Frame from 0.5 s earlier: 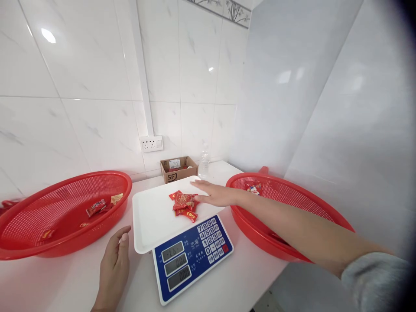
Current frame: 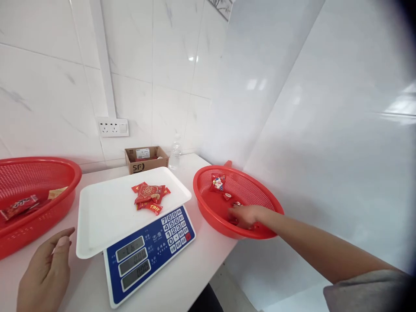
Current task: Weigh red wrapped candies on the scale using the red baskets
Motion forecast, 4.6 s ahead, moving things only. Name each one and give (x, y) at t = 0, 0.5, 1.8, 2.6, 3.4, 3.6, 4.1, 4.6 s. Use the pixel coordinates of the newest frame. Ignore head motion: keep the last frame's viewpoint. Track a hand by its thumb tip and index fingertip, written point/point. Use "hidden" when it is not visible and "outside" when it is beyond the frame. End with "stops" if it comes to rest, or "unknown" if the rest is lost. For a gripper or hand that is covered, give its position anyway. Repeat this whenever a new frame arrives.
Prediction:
large red snack packet with gold heart: (148, 193) (148, 193) (148, 193) (130, 202) (134, 202) stops
red packet with white oval label: hidden (216, 183) (147, 189) hidden (141, 191) (148, 186) stops
right hand: (240, 229)/(237, 224) (220, 184)/(214, 184) (141, 191)/(139, 182) (118, 220)/(122, 191) (132, 197)/(134, 182) (158, 202)/(155, 184) (225, 229)/(213, 210) (153, 252)/(148, 226)

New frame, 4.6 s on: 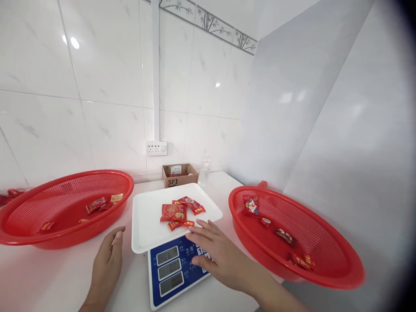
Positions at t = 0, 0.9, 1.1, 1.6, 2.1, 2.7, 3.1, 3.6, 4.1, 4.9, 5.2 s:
large red snack packet with gold heart: (174, 212) (174, 212) (174, 212) (169, 212) (169, 210) (170, 217) (180, 220) (176, 220) (177, 217) stops
small red candy with yellow lettering: (189, 224) (191, 214) (191, 215) (191, 215) (191, 216) hidden hidden hidden hidden (197, 219) (197, 219)
dark red and gold candy: (176, 224) (176, 224) (176, 224) (173, 226) (185, 213) hidden hidden hidden hidden (189, 216) (189, 216)
right hand: (191, 260)/(185, 236) (193, 206)/(190, 196) (193, 208)/(189, 197) (175, 227)/(171, 211) (187, 211)/(184, 206) (165, 220)/(164, 213) (174, 201)/(174, 198) (167, 217)/(168, 203) (178, 212)/(180, 196) (255, 244)/(242, 241) (262, 253)/(252, 248)

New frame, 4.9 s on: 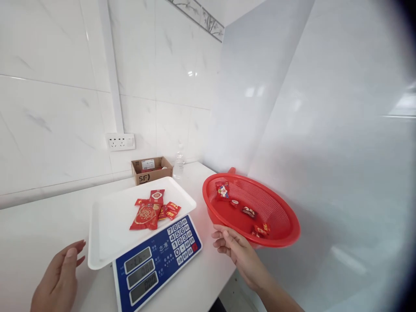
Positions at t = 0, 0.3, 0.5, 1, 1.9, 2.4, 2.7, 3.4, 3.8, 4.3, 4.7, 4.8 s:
large red snack packet with gold heart: (146, 217) (146, 217) (146, 217) (146, 217) (143, 208) (165, 191) (146, 184) (140, 191) (140, 193) stops
right hand: (224, 229)/(214, 228) (231, 235)/(222, 232) (215, 233)/(210, 229) (207, 237)/(203, 231) (207, 242)/(201, 236) (162, 188)/(159, 198) (148, 181)/(147, 191) (143, 191)/(145, 203) (140, 199)/(141, 208) (141, 196)/(140, 206) (141, 198)/(142, 204) (142, 197)/(143, 204)

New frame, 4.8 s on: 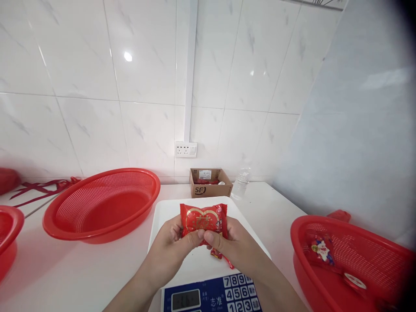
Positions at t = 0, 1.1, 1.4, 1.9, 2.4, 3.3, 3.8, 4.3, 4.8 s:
large red snack packet with gold heart: (203, 221) (207, 229) (202, 233) (205, 220) (203, 219) (199, 215) (195, 223) (202, 234) (199, 233)
left hand: (209, 227)/(211, 230) (207, 226)/(212, 228) (203, 224)/(198, 234) (203, 221)/(203, 239) (203, 221)/(197, 242) (201, 221)/(198, 237) (200, 218)/(208, 217) (209, 231)/(207, 232) (200, 223)/(188, 234)
right hand: (203, 230)/(202, 236) (210, 218)/(211, 229) (206, 224)/(205, 232) (204, 225)/(198, 235) (204, 225)/(194, 236) (205, 229)/(204, 246) (203, 226)/(214, 249) (208, 218)/(217, 236) (200, 232)/(211, 244)

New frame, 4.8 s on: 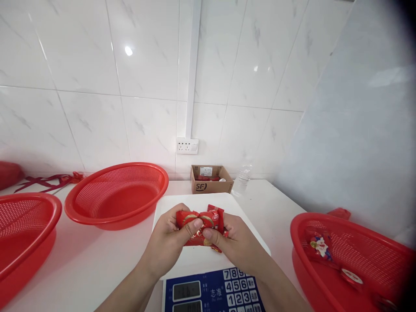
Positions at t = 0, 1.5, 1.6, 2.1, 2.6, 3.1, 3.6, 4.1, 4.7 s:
large red snack packet with gold heart: (200, 226) (211, 214) (214, 218) (211, 221) (206, 219) (207, 217) (209, 221) (208, 219) (201, 217)
left hand: (201, 216)/(189, 227) (202, 218)/(202, 235) (205, 220)/(202, 241) (209, 222)/(205, 238) (205, 220)/(208, 239) (203, 216)/(212, 220) (203, 215)/(214, 218) (207, 217)/(212, 211) (199, 211)/(204, 207)
right hand: (201, 226)/(211, 237) (215, 214)/(208, 231) (215, 211)/(208, 228) (210, 216)/(204, 225) (204, 222)/(200, 234) (206, 221)/(202, 232) (207, 218)/(199, 226) (206, 215)/(201, 218) (202, 220)/(198, 217)

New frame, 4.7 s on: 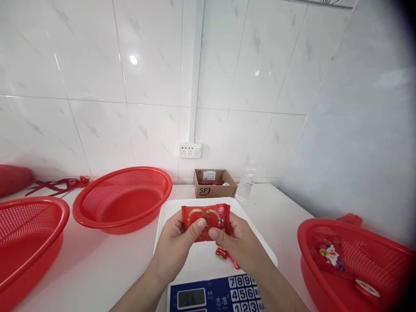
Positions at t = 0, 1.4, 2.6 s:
left hand: (204, 216)/(208, 212) (200, 215)/(200, 223) (209, 219)/(210, 216)
right hand: (207, 225)/(202, 222) (209, 219)/(206, 222) (213, 214)/(207, 220)

